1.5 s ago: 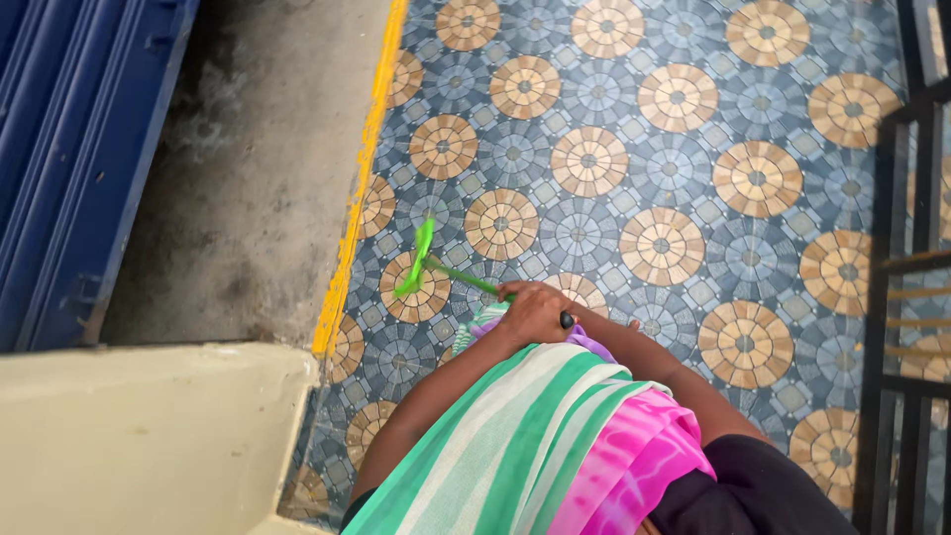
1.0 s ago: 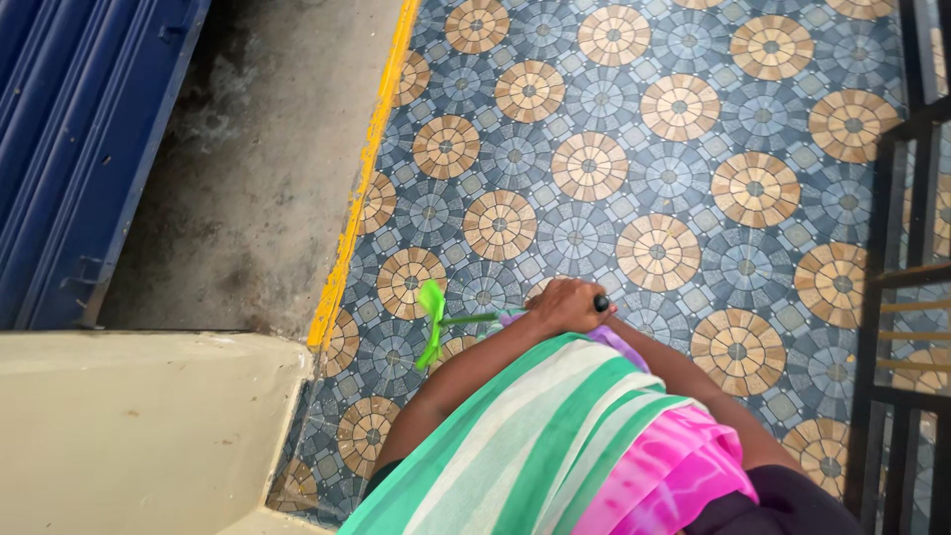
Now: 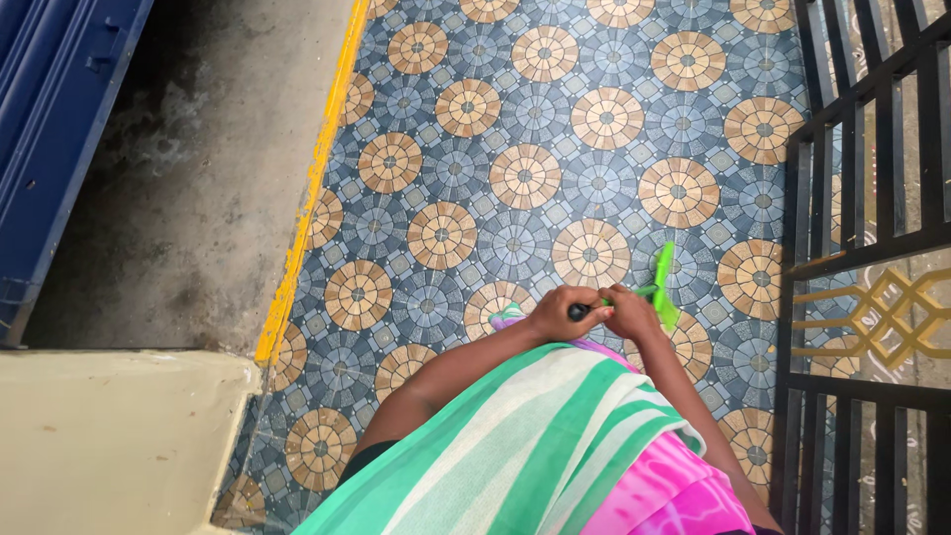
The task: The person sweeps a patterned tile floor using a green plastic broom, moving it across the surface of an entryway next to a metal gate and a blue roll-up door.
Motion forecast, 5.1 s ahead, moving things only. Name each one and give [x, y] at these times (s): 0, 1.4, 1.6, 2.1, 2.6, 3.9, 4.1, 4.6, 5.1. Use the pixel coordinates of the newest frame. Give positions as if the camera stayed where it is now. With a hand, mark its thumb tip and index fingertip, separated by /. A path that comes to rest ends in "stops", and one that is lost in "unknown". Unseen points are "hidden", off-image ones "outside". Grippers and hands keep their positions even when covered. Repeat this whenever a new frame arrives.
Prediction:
green plastic broom: [648, 290] [362, 433] [340, 418] [378, 297] [544, 286] [652, 314] [576, 315] [483, 341] [611, 260]
left hand: [609, 316]/[594, 317] [462, 334]/[450, 340] [451, 330]/[436, 338] [505, 357]/[495, 349] [553, 412]/[540, 395] [640, 424]/[621, 413] [624, 420]/[602, 410] [600, 407]/[578, 401] [696, 393]/[679, 378]
right hand: [600, 315]/[597, 298] [442, 348]/[426, 345] [426, 341]/[411, 336] [465, 337]/[457, 324] [537, 360]/[539, 348] [611, 360]/[608, 343] [568, 361]/[562, 347] [537, 393]/[522, 376] [643, 333]/[633, 315]

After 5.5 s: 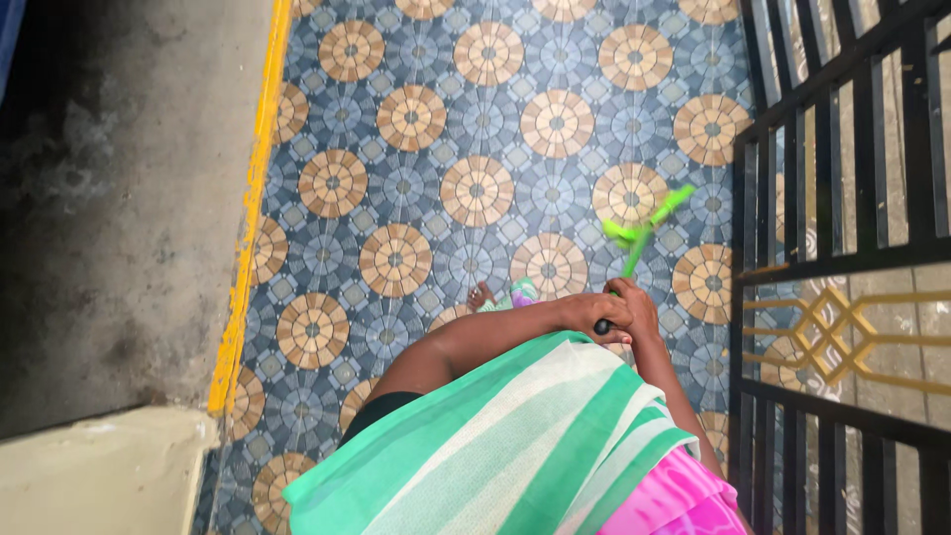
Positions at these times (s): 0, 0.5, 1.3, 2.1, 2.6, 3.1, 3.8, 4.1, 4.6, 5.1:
green plastic broom: [639, 245] [539, 172] [306, 195] [644, 180] [652, 214] [494, 115] [423, 148] [545, 103] [706, 149] [583, 119]
left hand: [625, 346]/[606, 329] [550, 255]/[535, 252] [412, 214]/[402, 219] [586, 214]/[571, 215] [572, 176]/[564, 182] [546, 194]/[531, 195] [513, 217]/[495, 216] [586, 205]/[571, 198] [656, 213]/[640, 198] [597, 208]/[585, 203]
right hand: [603, 301]/[607, 294] [534, 230]/[531, 210] [372, 228]/[360, 218] [588, 224]/[594, 211] [573, 200]/[575, 195] [497, 170]/[490, 173] [465, 210]/[456, 200] [552, 177]/[546, 172] [646, 196]/[649, 188] [568, 185]/[568, 180]

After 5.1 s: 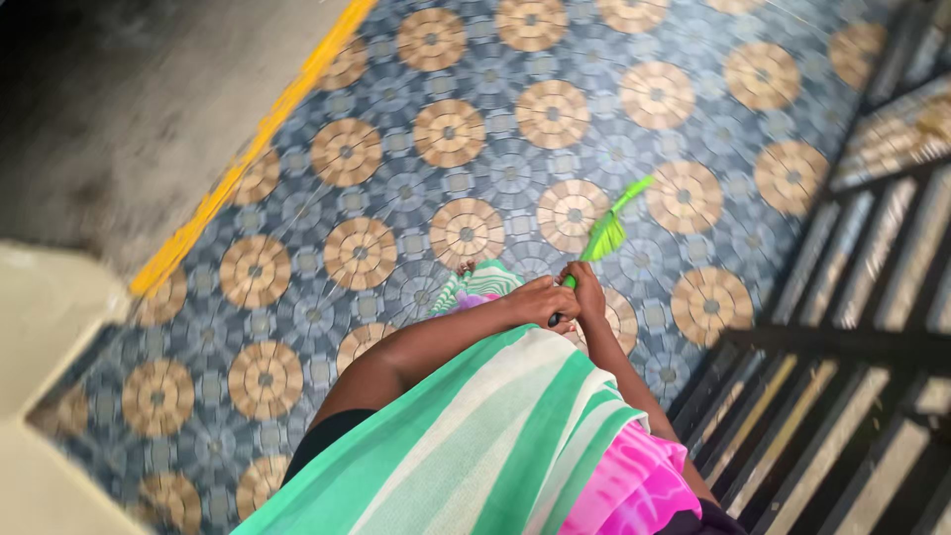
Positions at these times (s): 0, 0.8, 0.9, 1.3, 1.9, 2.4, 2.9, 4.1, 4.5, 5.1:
green plastic broom: [602, 236] [286, 438] [273, 460] [253, 336] [371, 249] [239, 229] [178, 433] [161, 226] [145, 363] [237, 443]
left hand: [569, 330]/[560, 319] [431, 382]/[421, 378] [412, 382]/[402, 381] [403, 347]/[397, 338] [322, 309]/[322, 310] [260, 277]/[260, 295] [252, 319]/[255, 335] [260, 210]/[254, 222] [237, 278]/[237, 286] [188, 316]/[208, 330]
right hand: [561, 284]/[564, 279] [387, 400]/[364, 401] [374, 412]/[352, 413] [356, 346]/[339, 339] [340, 302]/[340, 289] [276, 272]/[268, 270] [266, 383]/[260, 391] [239, 236]/[224, 236] [206, 330]/[216, 336] [191, 325]/[220, 378]

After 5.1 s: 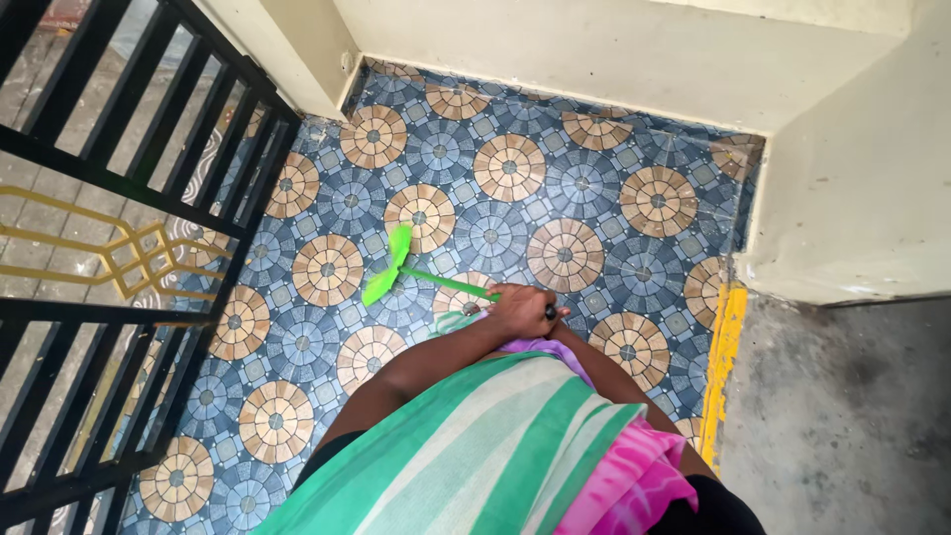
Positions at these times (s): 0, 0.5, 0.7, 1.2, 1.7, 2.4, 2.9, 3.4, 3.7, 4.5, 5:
green plastic broom: [423, 276] [493, 202] [540, 170] [544, 180] [390, 224] [292, 225] [390, 125] [414, 143] [314, 143] [198, 283] [98, 205]
left hand: [564, 313]/[543, 310] [617, 282]/[604, 273] [609, 243]/[593, 242] [496, 221]/[496, 226] [399, 278]/[400, 296] [396, 158]/[392, 180] [434, 136]/[424, 157] [373, 185]/[374, 201] [308, 174]/[311, 197] [196, 147]/[207, 166] [91, 126]/[110, 146]
right hand: [556, 305]/[498, 281] [569, 269]/[548, 258] [572, 227]/[567, 214] [499, 227]/[499, 214] [405, 281]/[401, 277] [364, 207]/[334, 203] [416, 167]/[415, 159] [397, 197]/[401, 195] [339, 196]/[332, 191] [215, 172]/[224, 242] [137, 169]/[154, 202]

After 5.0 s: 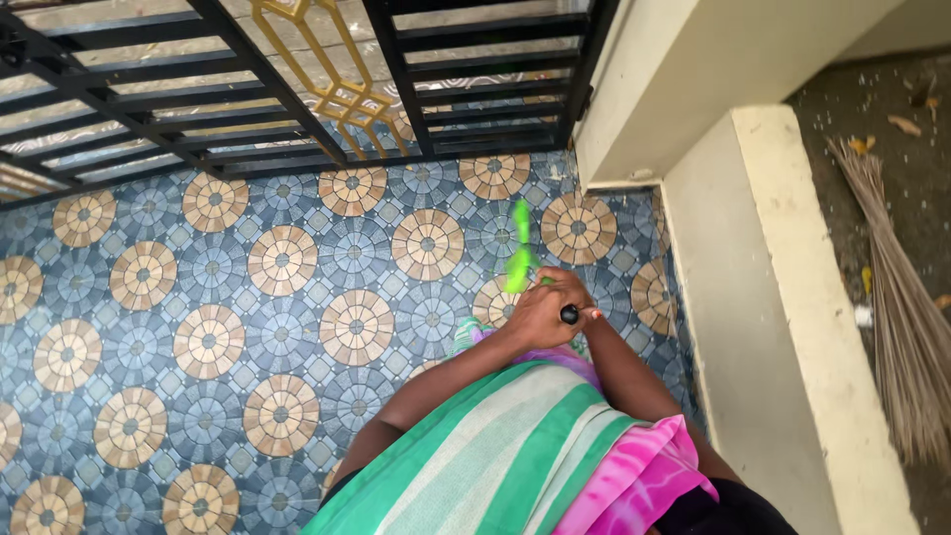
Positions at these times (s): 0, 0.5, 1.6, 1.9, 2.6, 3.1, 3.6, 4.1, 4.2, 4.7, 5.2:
green plastic broom: [526, 260] [605, 207] [360, 246] [413, 169] [361, 223] [282, 341] [313, 161] [456, 246] [454, 256] [273, 221] [185, 409]
left hand: [595, 313]/[574, 312] [558, 221]/[544, 234] [474, 227]/[461, 238] [464, 225]/[454, 234] [413, 238]/[403, 251] [379, 255]/[374, 266] [375, 247]/[359, 251] [353, 220]/[363, 232] [347, 220]/[358, 231] [254, 304]/[262, 311] [248, 325]/[245, 347]
right hand: [563, 301]/[538, 286] [548, 223]/[551, 220] [416, 255]/[408, 254] [435, 215]/[430, 216] [392, 257]/[382, 255] [353, 313]/[332, 310] [367, 226]/[349, 217] [397, 253]/[405, 244] [392, 259]/[400, 247] [293, 276]/[282, 275] [242, 394]/[236, 385]

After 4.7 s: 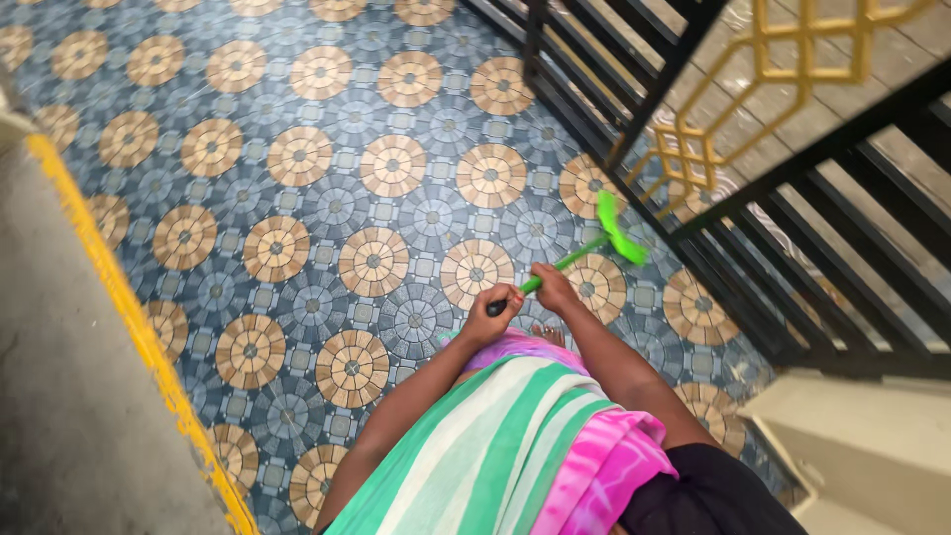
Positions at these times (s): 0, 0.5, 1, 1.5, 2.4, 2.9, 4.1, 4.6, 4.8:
green plastic broom: [588, 247] [402, 320] [524, 231] [663, 245] [367, 268] [451, 262] outside [536, 385] [460, 325]
left hand: [523, 300]/[516, 307] [520, 328]/[494, 334] [602, 295]/[581, 298] [618, 259]/[615, 276] [418, 318]/[408, 329] [479, 417]/[463, 405] outside [487, 480]/[471, 463] [444, 430]/[428, 423]
right hand: [536, 282]/[530, 272] [434, 343]/[435, 329] [528, 275]/[527, 270] [599, 273]/[604, 265] [376, 319]/[384, 310] [464, 333]/[465, 322] outside [506, 379]/[495, 379] [437, 359]/[437, 342]

